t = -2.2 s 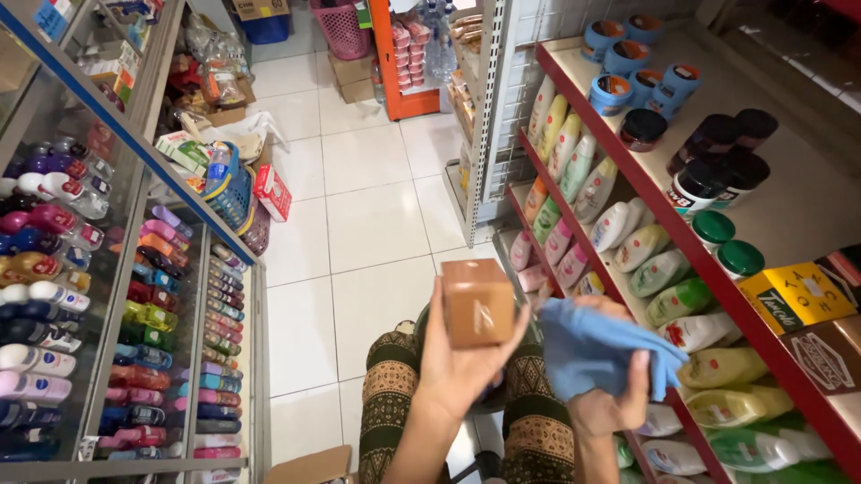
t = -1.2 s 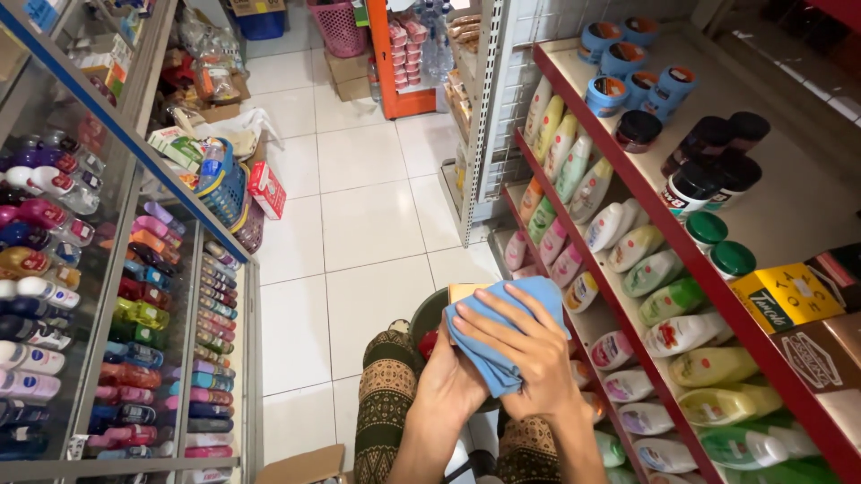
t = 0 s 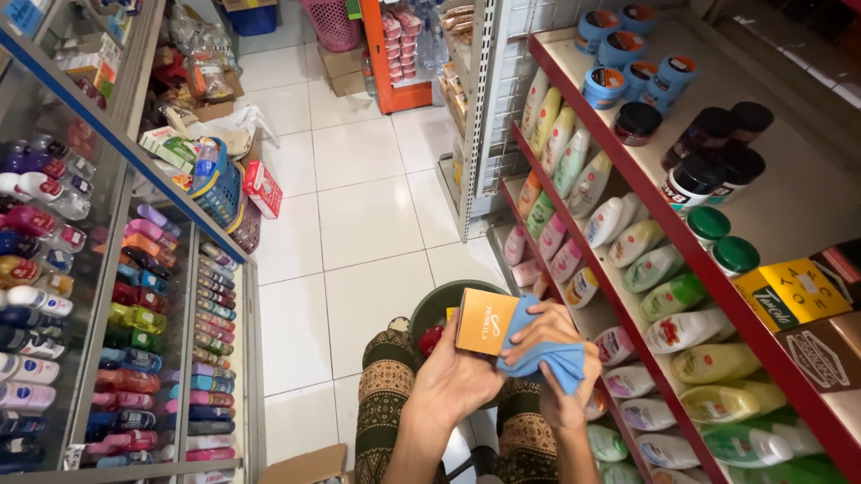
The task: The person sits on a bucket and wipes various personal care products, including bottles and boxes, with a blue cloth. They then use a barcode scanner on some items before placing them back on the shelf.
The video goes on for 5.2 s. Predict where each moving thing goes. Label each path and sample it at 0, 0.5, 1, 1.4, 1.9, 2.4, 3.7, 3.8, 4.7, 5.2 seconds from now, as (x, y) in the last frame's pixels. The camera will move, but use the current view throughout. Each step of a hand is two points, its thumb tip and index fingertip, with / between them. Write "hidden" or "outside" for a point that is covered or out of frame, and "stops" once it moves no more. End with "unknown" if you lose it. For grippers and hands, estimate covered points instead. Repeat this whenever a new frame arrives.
brown Priskila Casablanca box: (490, 323) (386, 311) (369, 326) (360, 327) (361, 329) (364, 328) (365, 331) (364, 332) (360, 334) (402, 331)
blue cloth: (543, 350) (589, 352) (588, 334) (616, 297) (603, 305) (598, 306) (593, 300) (593, 300) (611, 301) (596, 299)
left hand: (454, 311)/(488, 313) (349, 310)/(376, 290) (331, 326)/(357, 303) (323, 327)/(349, 304) (325, 330)/(350, 309) (328, 329)/(352, 310) (329, 332)/(356, 310) (328, 332)/(354, 311) (325, 335)/(354, 314) (372, 328)/(389, 321)
right hand: (534, 364)/(511, 353) (625, 338)/(596, 312) (610, 321)/(617, 308) (622, 287)/(646, 290) (625, 304)/(622, 295) (610, 302)/(617, 288) (601, 287)/(620, 281) (601, 286)/(616, 287) (562, 291)/(573, 285) (456, 341)/(465, 343)

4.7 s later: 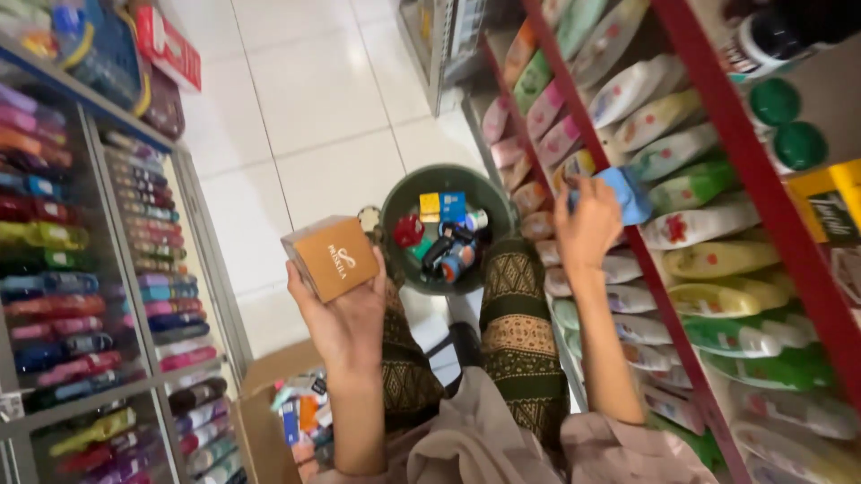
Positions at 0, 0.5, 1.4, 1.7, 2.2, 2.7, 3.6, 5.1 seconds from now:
brown Priskila Casablanca box: (331, 258) (380, 242) (414, 231) (389, 199) (394, 251) (408, 264) (485, 267) (411, 259)
black barcode scanner: (439, 250) (439, 250) (444, 225) (461, 131) (644, 259) (613, 298) (576, 269) hidden
left hand: (286, 265)/(320, 233) (344, 242)/(363, 229) (385, 232)/(394, 224) (415, 214)/(351, 181) (432, 274)/(355, 222) (440, 291)/(388, 287) (457, 310)/(446, 246) (369, 290)/(401, 252)
right hand: (567, 189)/(581, 182) (436, 236)/(444, 237) (439, 218)/(441, 226) (467, 145)/(467, 154) (617, 290)/(606, 269) (562, 324)/(557, 269) (512, 300)/(542, 251) unknown

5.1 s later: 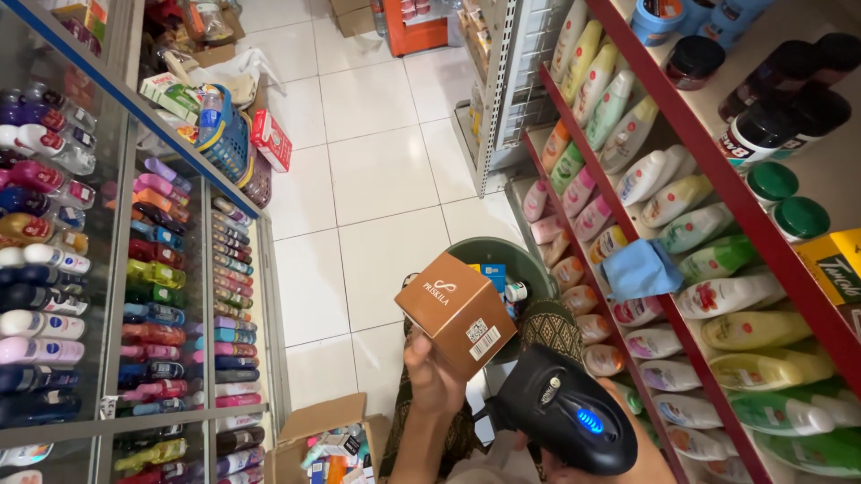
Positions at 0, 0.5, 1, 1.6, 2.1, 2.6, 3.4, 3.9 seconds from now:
brown Priskila Casablanca box: (456, 315) (457, 317) (449, 314) (439, 291) (476, 288) (650, 354) outside outside
black barcode scanner: hidden hidden (555, 397) (483, 411) hidden hidden hidden hidden
left hand: (417, 340)/(447, 309) (422, 341)/(451, 311) (417, 338)/(440, 300) (460, 320)/(408, 273) (500, 319)/(434, 259) (654, 391)/(628, 303) outside outside

